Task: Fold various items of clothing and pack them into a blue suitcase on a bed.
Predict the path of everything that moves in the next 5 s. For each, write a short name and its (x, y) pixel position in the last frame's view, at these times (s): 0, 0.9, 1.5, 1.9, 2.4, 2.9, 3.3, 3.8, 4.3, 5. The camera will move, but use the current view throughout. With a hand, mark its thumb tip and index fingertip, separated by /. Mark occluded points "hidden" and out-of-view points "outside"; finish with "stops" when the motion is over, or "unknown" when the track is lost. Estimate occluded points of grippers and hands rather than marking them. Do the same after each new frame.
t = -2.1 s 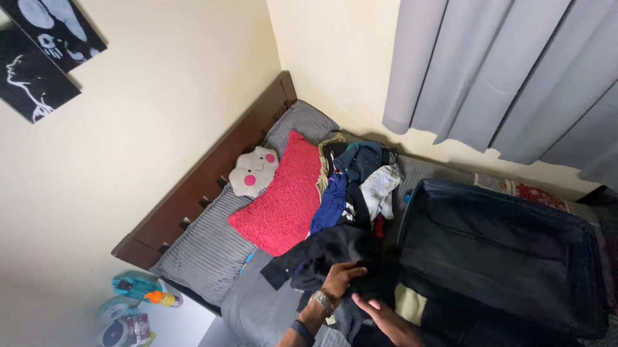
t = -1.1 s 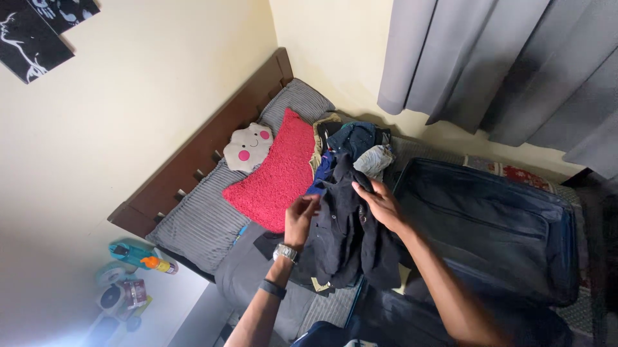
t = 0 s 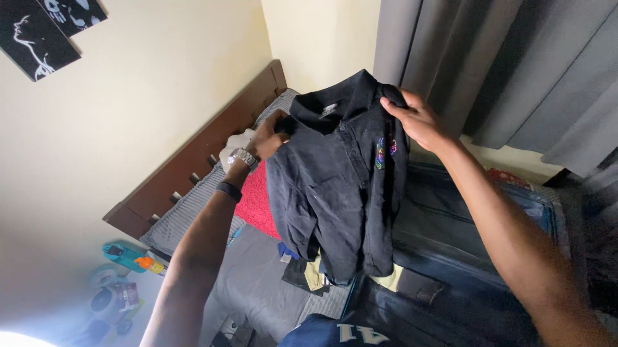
black button-up shirt: (336, 178) (336, 142) (338, 155) (337, 158) (333, 148) (333, 145) (338, 154) (332, 154) stops
left hand: (288, 137)/(290, 122) (284, 87)/(271, 78) (284, 87)/(280, 90) (285, 113)/(287, 99) (283, 110)/(269, 105) (283, 98)/(266, 87) (283, 104)/(265, 99) (275, 99)/(253, 92) (276, 102)/(261, 88) (278, 100)/(273, 100)
right hand: (383, 101)/(377, 101) (384, 91)/(404, 78) (371, 106)/(377, 96) (374, 91)/(380, 82) (379, 79)/(386, 72) (385, 81)/(391, 76) (384, 90)/(392, 87) (383, 82)/(392, 78) (380, 91)/(390, 89) (381, 92)/(388, 98)

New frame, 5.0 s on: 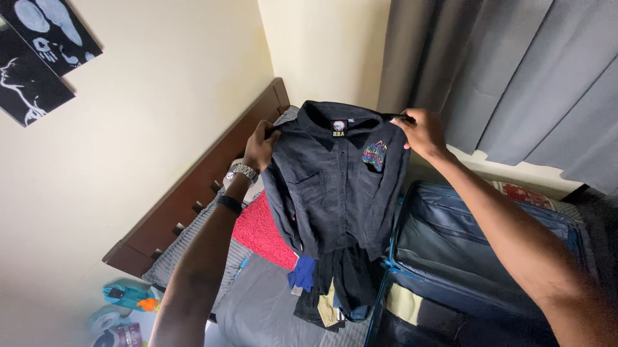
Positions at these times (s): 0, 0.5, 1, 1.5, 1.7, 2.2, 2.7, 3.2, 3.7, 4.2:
black button-up shirt: (336, 178) (337, 185) (337, 177) (346, 118) (341, 147) (342, 233) (344, 251) (344, 251) (344, 251) (349, 235)
left hand: (278, 132)/(272, 132) (282, 140)/(275, 139) (284, 128)/(275, 130) (271, 67)/(275, 56) (274, 125)/(277, 114) (296, 282)/(297, 277) (307, 324)/(304, 316) (315, 269)/(313, 264) (301, 241)/(291, 232) (304, 246)/(297, 238)
right hand: (392, 119)/(400, 125) (392, 125)/(403, 130) (390, 120)/(394, 129) (423, 66)/(418, 62) (410, 142)/(406, 129) (388, 289)/(391, 285) (389, 338)/(389, 326) (348, 248)/(346, 250) (312, 190)/(308, 187) (302, 198)/(295, 199)

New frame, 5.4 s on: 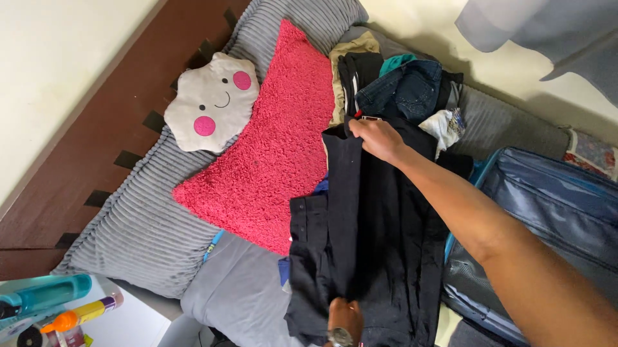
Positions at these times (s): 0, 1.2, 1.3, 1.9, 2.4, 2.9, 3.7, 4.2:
black button-up shirt: (375, 241) (379, 240) (377, 234) (363, 239) (357, 211) (403, 168) outside (413, 254)
left hand: (355, 316)/(349, 305) (334, 307)/(323, 296) (314, 301)/(304, 291) (265, 309)/(252, 298) (239, 264)/(233, 250) (188, 170)/(167, 152) unknown
right hand: (364, 137)/(358, 133) (349, 128)/(353, 123) (335, 112)/(341, 107) (283, 119)/(278, 113) (352, 63)/(345, 49) outside unknown

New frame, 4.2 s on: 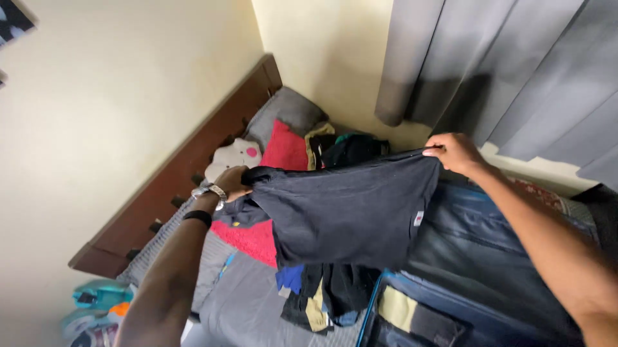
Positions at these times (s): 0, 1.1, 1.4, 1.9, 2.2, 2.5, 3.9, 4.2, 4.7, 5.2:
black button-up shirt: (338, 212) (327, 211) (326, 201) (326, 193) (326, 190) (318, 200) (313, 203) (311, 192) (310, 188) (310, 204)
left hand: (250, 187)/(247, 177) (249, 166)/(251, 159) (266, 155)/(262, 143) (276, 143)/(273, 138) (278, 147)/(275, 136) (265, 184)/(265, 171) (253, 163)/(249, 167) (264, 160)/(255, 156) (264, 185)/(259, 185) (292, 270)/(287, 268)
right hand: (424, 151)/(429, 151) (402, 161)/(402, 162) (398, 157)/(398, 157) (393, 149)/(395, 148) (392, 158)/(395, 157) (388, 190)/(389, 189) (367, 169)/(370, 167) (359, 167)/(359, 156) (307, 192)/(310, 192) (295, 209)/(294, 214)

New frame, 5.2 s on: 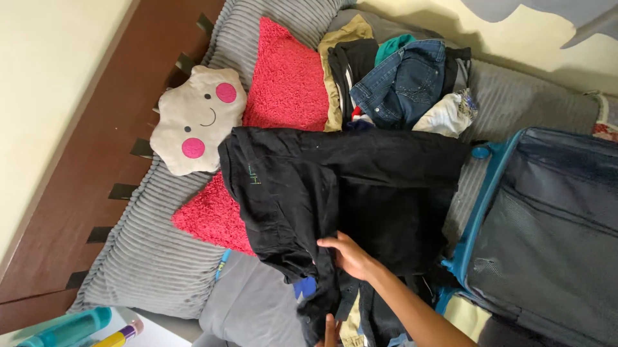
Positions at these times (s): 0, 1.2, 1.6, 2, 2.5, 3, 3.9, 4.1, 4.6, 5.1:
black button-up shirt: (338, 207) (348, 204) (354, 197) (351, 193) (350, 190) (346, 193) (342, 191) (348, 198) (346, 208) (348, 216)
left hand: (319, 309)/(310, 302) (372, 269)/(364, 242) (292, 199)/(296, 192) (316, 124)/(316, 122) (299, 135)/(296, 125) (332, 164)/(331, 139) (281, 253)/(278, 245) (272, 253)/(267, 242) (303, 281)/(295, 265) (286, 293)/(290, 271)
right hand: (320, 241)/(317, 239) (416, 264)/(414, 258) (472, 223)/(460, 209) (497, 160)/(499, 151) (454, 176)/(471, 175) (405, 198)/(401, 162) (400, 308)/(420, 286) (410, 310)/(416, 293) (356, 319)/(357, 287) (386, 278)/(386, 284)

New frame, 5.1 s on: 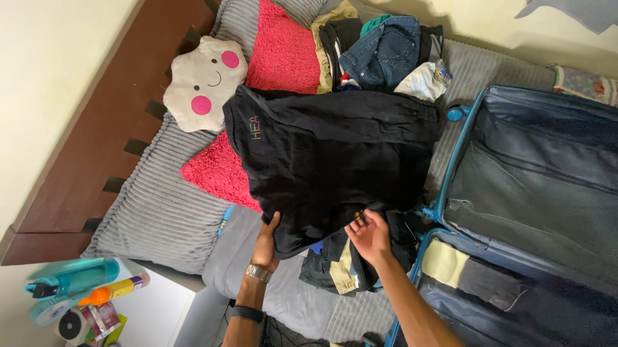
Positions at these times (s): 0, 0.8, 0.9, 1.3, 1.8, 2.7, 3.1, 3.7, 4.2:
black button-up shirt: (330, 162) (330, 159) (330, 158) (324, 156) (324, 156) (325, 141) (324, 133) stops
left hand: (276, 215)/(280, 205) (275, 246)/(280, 239) (276, 246)/(276, 235) (280, 231)/(285, 230) (264, 210)/(266, 208) (250, 173)/(262, 168) (278, 153)/(271, 153) (286, 165)/(295, 162) (299, 166)/(312, 160)
right hand: (363, 213)/(363, 219) (296, 323)/(302, 315) (308, 332)/(311, 324) (405, 223)/(402, 220) (409, 209)/(409, 213) (432, 153)/(429, 156) (408, 156)/(409, 150) (315, 211)/(311, 201) (335, 221)/(340, 203)

